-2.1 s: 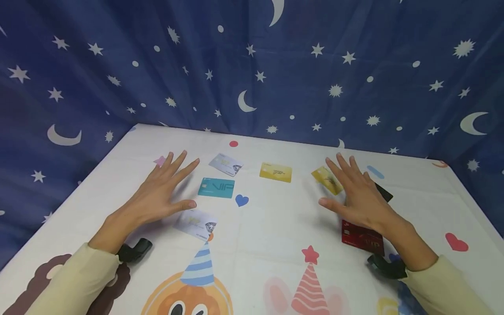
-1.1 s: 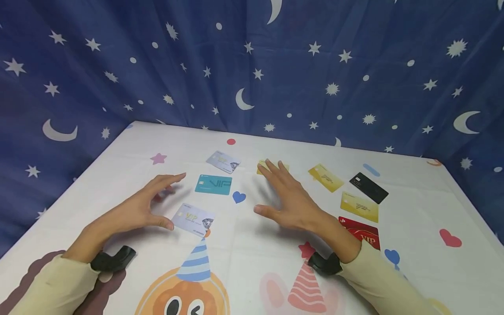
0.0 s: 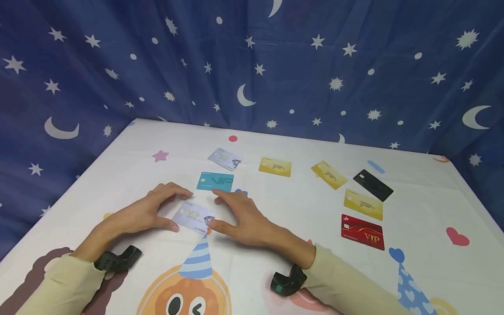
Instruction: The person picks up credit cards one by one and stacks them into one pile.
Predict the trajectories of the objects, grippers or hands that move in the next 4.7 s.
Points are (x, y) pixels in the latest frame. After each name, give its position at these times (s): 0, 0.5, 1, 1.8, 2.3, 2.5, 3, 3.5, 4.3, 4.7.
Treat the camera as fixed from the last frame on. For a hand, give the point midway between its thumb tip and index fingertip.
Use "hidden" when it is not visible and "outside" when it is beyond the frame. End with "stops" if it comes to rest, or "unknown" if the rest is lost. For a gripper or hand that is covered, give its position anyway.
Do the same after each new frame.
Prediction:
silver VIP card: (194, 217) (195, 217) (195, 224) (195, 218) (201, 210) (204, 207) (217, 196) (235, 189) (267, 189) (274, 196)
left hand: (185, 212) (186, 214) (187, 215) (186, 214) (187, 207) (189, 205) (200, 196) (220, 189) (254, 188) (261, 194)
right hand: (211, 207) (201, 210) (200, 209) (207, 215) (217, 205) (220, 201) (232, 200) (251, 192) (281, 195) (285, 200)

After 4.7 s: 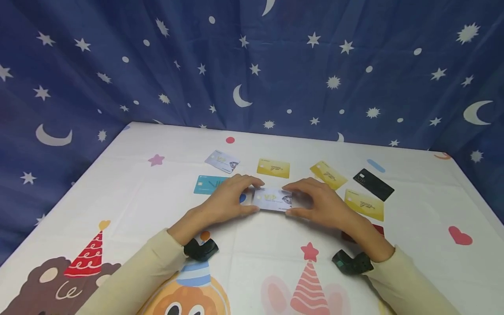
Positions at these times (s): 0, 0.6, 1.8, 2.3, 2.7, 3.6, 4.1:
left hand: (259, 197) (258, 199) (258, 198) (231, 186) (202, 179) stops
right hand: (284, 202) (286, 205) (284, 205) (263, 196) (238, 190) (222, 186) (223, 184)

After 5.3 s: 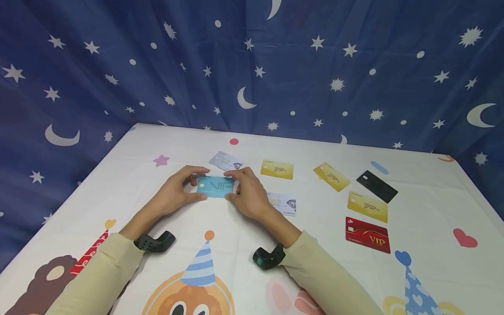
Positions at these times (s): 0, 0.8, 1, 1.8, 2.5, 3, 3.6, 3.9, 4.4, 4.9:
teal VIP card: (215, 186) (215, 186) (215, 187) (229, 186) (260, 191) (273, 195) (277, 201) stops
left hand: (206, 184) (204, 182) (205, 183) (217, 181) (246, 186) (260, 190) (266, 197) stops
right hand: (225, 185) (224, 185) (224, 186) (241, 184) (272, 189) (283, 195) (286, 202) stops

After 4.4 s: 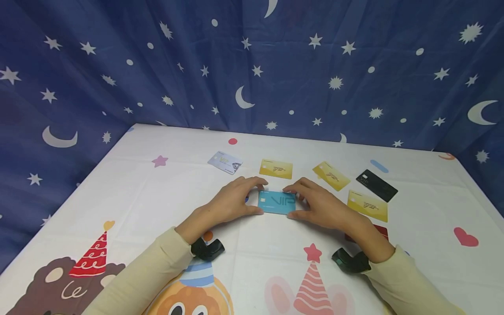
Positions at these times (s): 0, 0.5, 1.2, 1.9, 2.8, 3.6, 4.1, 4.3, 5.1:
left hand: (264, 198) (264, 198) (264, 198) (263, 196) (221, 168) (207, 156) (208, 159) stops
right hand: (285, 205) (285, 205) (285, 205) (285, 205) (257, 181) (230, 169) stops

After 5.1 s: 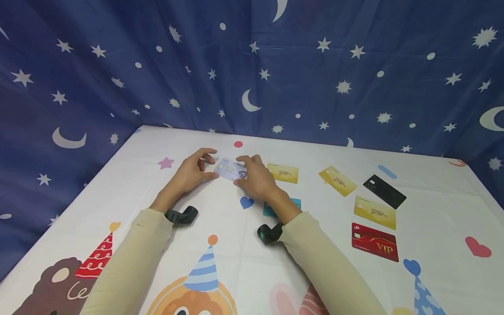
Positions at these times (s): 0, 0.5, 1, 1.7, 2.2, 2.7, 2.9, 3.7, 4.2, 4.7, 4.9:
silver VIP card: (231, 170) (229, 170) (228, 170) (226, 170) (233, 167) (245, 172) (249, 176) (268, 189) (280, 196) (282, 202) (282, 203)
left hand: (216, 163) (218, 163) (219, 164) (214, 163) (217, 161) (229, 167) (233, 173) (253, 185) (263, 195) (267, 199) (267, 200)
right hand: (235, 170) (233, 170) (233, 170) (234, 171) (242, 168) (254, 172) (258, 176) (279, 190) (290, 197) (291, 204) (291, 205)

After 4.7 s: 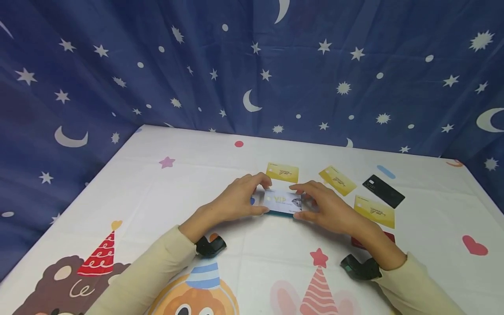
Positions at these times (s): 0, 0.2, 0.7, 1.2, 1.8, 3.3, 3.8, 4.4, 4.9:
left hand: (268, 198) (268, 200) (268, 201) (269, 202) (270, 202) (269, 201) (269, 201) (265, 176) (268, 167)
right hand: (291, 203) (292, 204) (291, 206) (292, 207) (291, 207) (291, 207) (292, 206) (295, 179) (292, 172)

